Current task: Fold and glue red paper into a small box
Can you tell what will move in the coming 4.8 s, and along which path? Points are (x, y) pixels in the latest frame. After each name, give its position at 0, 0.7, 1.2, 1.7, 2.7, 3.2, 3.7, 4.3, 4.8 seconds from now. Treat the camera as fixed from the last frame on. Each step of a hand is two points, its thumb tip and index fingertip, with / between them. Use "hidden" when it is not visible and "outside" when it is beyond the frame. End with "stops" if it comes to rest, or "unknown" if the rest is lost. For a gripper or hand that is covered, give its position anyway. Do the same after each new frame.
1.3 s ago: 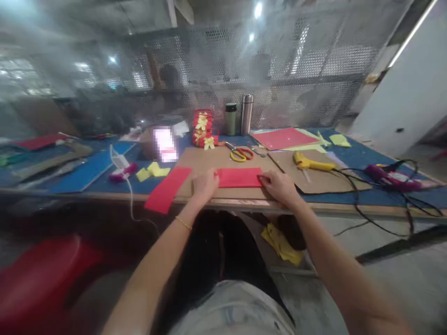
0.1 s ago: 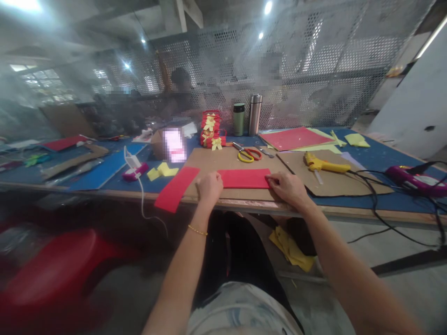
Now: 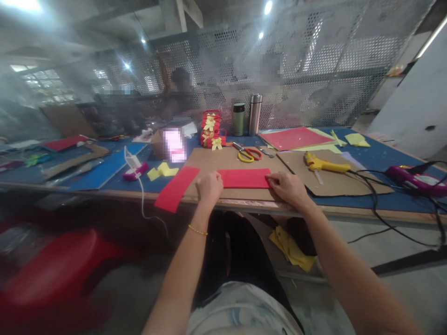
left hand: (217, 177)/(221, 181) (217, 180)/(220, 180) (219, 174)/(224, 174) (227, 178)/(234, 179) (249, 180)/(235, 182) stops
right hand: (271, 179)/(265, 178) (270, 180)/(265, 179) (271, 180)/(266, 178) (272, 179)/(266, 177) (265, 177)/(262, 175) (256, 188)/(250, 191) (274, 189)/(270, 195) (259, 185)/(271, 191) (265, 189)/(278, 192)

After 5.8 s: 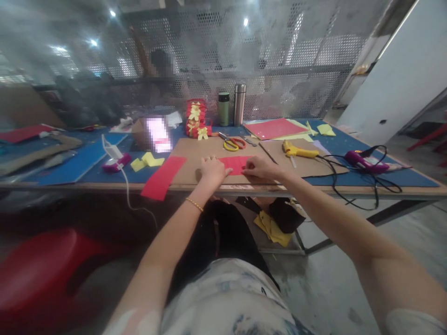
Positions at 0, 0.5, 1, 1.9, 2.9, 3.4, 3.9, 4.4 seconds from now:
left hand: (231, 167)/(220, 167) (229, 169)/(228, 167) (238, 173)/(230, 172) (222, 175)/(221, 177) (198, 178)/(196, 179) (204, 175)/(206, 176) (210, 180)/(205, 181) (217, 174)/(207, 179)

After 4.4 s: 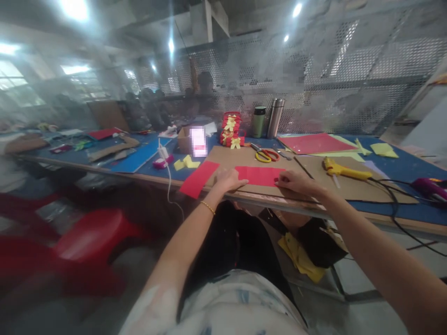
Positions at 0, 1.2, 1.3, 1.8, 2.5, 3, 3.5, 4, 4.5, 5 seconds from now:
creased red paper sheet: (257, 176) (260, 174) (258, 174) (260, 175) (254, 174) (256, 173) (260, 174) (264, 174) (267, 162) (261, 166)
left hand: (248, 181)/(236, 184) (276, 195)/(270, 180) (276, 196)/(269, 180) (283, 204)/(270, 180) (283, 200)/(270, 177) (283, 201)/(269, 177) (284, 202)/(271, 175) (286, 203)/(268, 173) (284, 203)/(272, 174) unknown
right hand: (275, 183)/(283, 186) (275, 181)/(279, 185) (276, 181)/(281, 186) (291, 180)/(295, 185) (265, 167)/(264, 169) (269, 167)/(269, 168) (274, 166)/(273, 164) (276, 162)/(274, 163) (284, 152)/(281, 155) (265, 168)/(258, 171)

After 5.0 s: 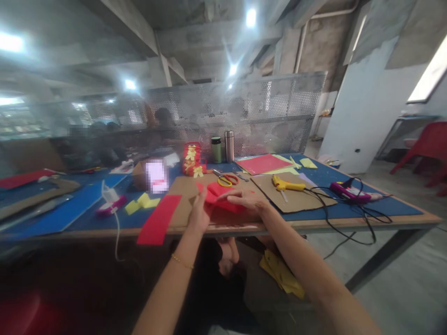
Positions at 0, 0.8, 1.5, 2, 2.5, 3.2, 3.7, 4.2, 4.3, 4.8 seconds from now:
creased red paper sheet: (222, 197) (219, 198) (222, 197) (222, 194) (226, 199) (224, 198) (222, 206) stops
right hand: (225, 200)/(221, 202) (233, 180)/(231, 185) (237, 181)/(237, 184) (239, 181)/(240, 184) (234, 186)/(236, 189) (233, 199)/(231, 199) (236, 216)/(228, 215) (245, 212)/(245, 218) (246, 213)/(245, 217) (240, 209)/(240, 215)

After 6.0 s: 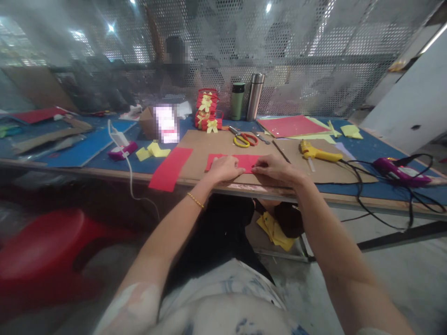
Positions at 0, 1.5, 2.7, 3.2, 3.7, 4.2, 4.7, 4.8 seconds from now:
left hand: (243, 170)/(235, 173) (247, 169)/(234, 172) (247, 168)/(235, 172) (248, 170)/(235, 172) (248, 170)/(235, 172) (249, 170)/(235, 172) (234, 166)/(230, 173) (234, 166)/(228, 173)
right hand: (252, 170)/(257, 173) (257, 168)/(258, 172) (260, 170)/(258, 172) (260, 170)/(259, 171) (266, 169)/(264, 169) (253, 175)/(251, 179) (248, 179)/(244, 175) (248, 179)/(244, 177)

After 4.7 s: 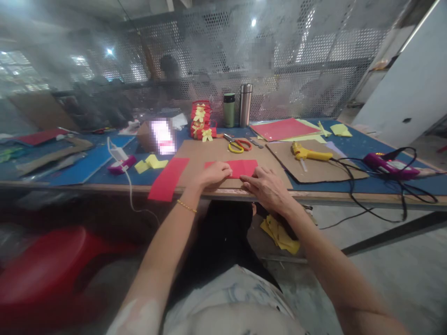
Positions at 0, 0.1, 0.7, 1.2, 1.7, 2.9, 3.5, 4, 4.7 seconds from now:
left hand: (230, 172)/(227, 179) (230, 172)/(225, 179) (229, 177)/(221, 179) (228, 180)/(223, 179) (227, 180)/(223, 180) (217, 178)/(213, 180) (216, 180)/(211, 183) (210, 177)/(205, 181) (211, 177)/(205, 180)
right hand: (244, 184)/(240, 180) (244, 184)/(241, 182) (243, 184)/(240, 181) (239, 189)/(242, 181) (242, 184)/(246, 185) (232, 190)/(236, 182) stops

